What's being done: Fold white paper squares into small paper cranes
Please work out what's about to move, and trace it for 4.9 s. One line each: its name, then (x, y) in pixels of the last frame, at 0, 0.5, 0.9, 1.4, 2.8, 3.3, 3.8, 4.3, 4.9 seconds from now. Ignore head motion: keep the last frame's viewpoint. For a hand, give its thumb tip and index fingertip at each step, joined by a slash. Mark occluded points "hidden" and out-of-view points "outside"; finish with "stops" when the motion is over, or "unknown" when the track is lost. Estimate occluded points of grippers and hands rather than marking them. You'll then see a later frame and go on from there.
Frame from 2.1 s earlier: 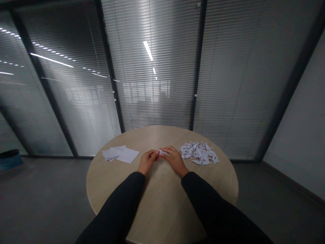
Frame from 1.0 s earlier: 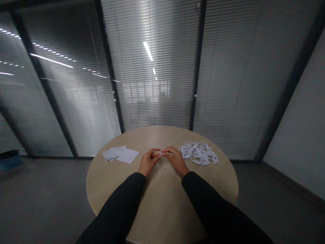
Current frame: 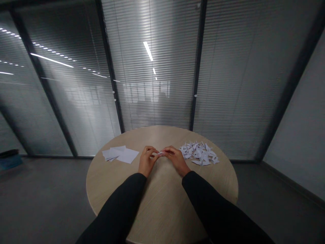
left hand: (161, 154)/(160, 153) (159, 154)/(159, 154) (161, 155)/(158, 149) (162, 158)/(160, 147) (158, 152)/(159, 150) (161, 154)/(157, 144) (159, 152)/(155, 147) (157, 149)/(160, 150) (159, 151)/(159, 153)
right hand: (162, 152)/(162, 152) (162, 153)/(160, 154) (163, 152)/(162, 152) (163, 152)/(162, 152) (159, 160)/(161, 160) (159, 162)/(161, 161) (159, 158)/(159, 162) (162, 154)/(164, 154) (159, 157)/(163, 155)

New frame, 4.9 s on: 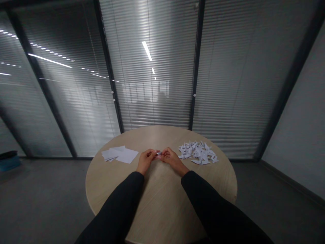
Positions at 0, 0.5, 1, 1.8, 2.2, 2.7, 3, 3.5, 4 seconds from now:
left hand: (158, 151)/(159, 153) (159, 152)/(159, 154) (156, 150)/(156, 153) (148, 146)/(149, 150) (147, 146)/(147, 150) (154, 149)/(154, 152) (161, 154)/(159, 151) (157, 151)/(157, 152) (153, 149)/(153, 152)
right hand: (159, 157)/(163, 155) (159, 155)/(163, 155) (160, 154)/(161, 155) (162, 153)/(161, 154) (162, 152)/(161, 153) (159, 158)/(160, 159) (161, 157)/(162, 159) (159, 157)/(160, 159) (158, 159)/(157, 159)

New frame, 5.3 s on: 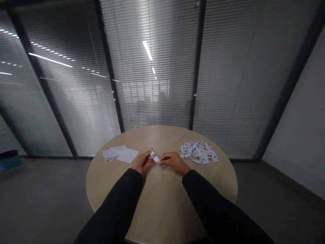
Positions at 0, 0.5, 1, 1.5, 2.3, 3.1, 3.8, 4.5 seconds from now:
white paper crane: (155, 157) (153, 160) (153, 157) (157, 149) (158, 156) (158, 157) (159, 161) (159, 160)
left hand: (152, 150)/(152, 151) (153, 152)/(154, 153) (151, 151)/(152, 153) (158, 152)/(155, 146) (159, 154)/(160, 155) (160, 154)/(161, 157) (162, 157)/(161, 159) (162, 156)/(161, 157)
right hand: (158, 164)/(159, 162) (158, 166)/(157, 164) (158, 164)/(158, 163) (161, 156)/(161, 155) (161, 155)/(160, 150) (161, 157)/(159, 153) (162, 157)/(160, 152) (162, 155)/(160, 153)

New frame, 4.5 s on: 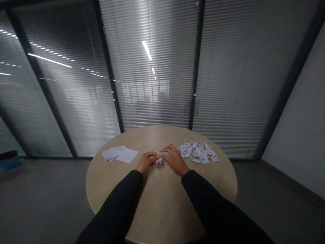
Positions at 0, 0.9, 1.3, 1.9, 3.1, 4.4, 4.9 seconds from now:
left hand: (162, 156)/(161, 157) (162, 155)/(161, 157) (162, 155)/(161, 158) (160, 153)/(159, 156) stops

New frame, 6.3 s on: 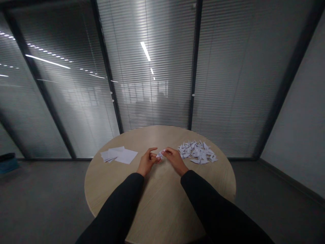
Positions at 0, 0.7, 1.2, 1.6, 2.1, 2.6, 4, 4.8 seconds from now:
white paper crane: (160, 155) (160, 154) (161, 153) (161, 149) (159, 149) (159, 149) (159, 149) (166, 153)
left hand: (160, 158)/(157, 149) (160, 155)/(157, 146) (159, 155)/(157, 146) (155, 151)/(152, 143) (152, 150)/(150, 144) (152, 150)/(149, 146) (154, 153)/(152, 149) (151, 151)/(148, 148)
right hand: (162, 152)/(162, 154) (164, 150)/(162, 154) (165, 149)/(163, 153) (167, 148)/(165, 150) (167, 148)/(167, 151) (167, 148)/(166, 151) (165, 151)/(164, 151) (171, 150)/(171, 151)

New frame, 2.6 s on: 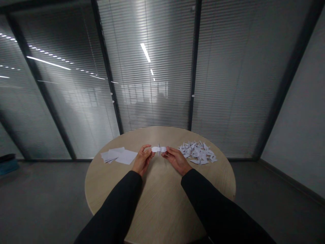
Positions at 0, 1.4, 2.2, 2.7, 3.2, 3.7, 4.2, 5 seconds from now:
white paper crane: (159, 150) (159, 149) (167, 154) (173, 153) (176, 153) stops
left hand: (152, 150)/(149, 146) (154, 153)/(152, 150) (151, 152)/(148, 149) (151, 153)/(148, 149) (151, 153)/(148, 149) (150, 153)/(148, 150) (151, 157)/(151, 154) (136, 158)/(136, 156)
right hand: (167, 148)/(166, 151) (165, 151)/(164, 152) (171, 151)/(171, 152) (177, 149)/(177, 150) (180, 149)/(179, 149) (182, 144)/(181, 144) (171, 147)/(169, 149) (156, 163)/(157, 166)

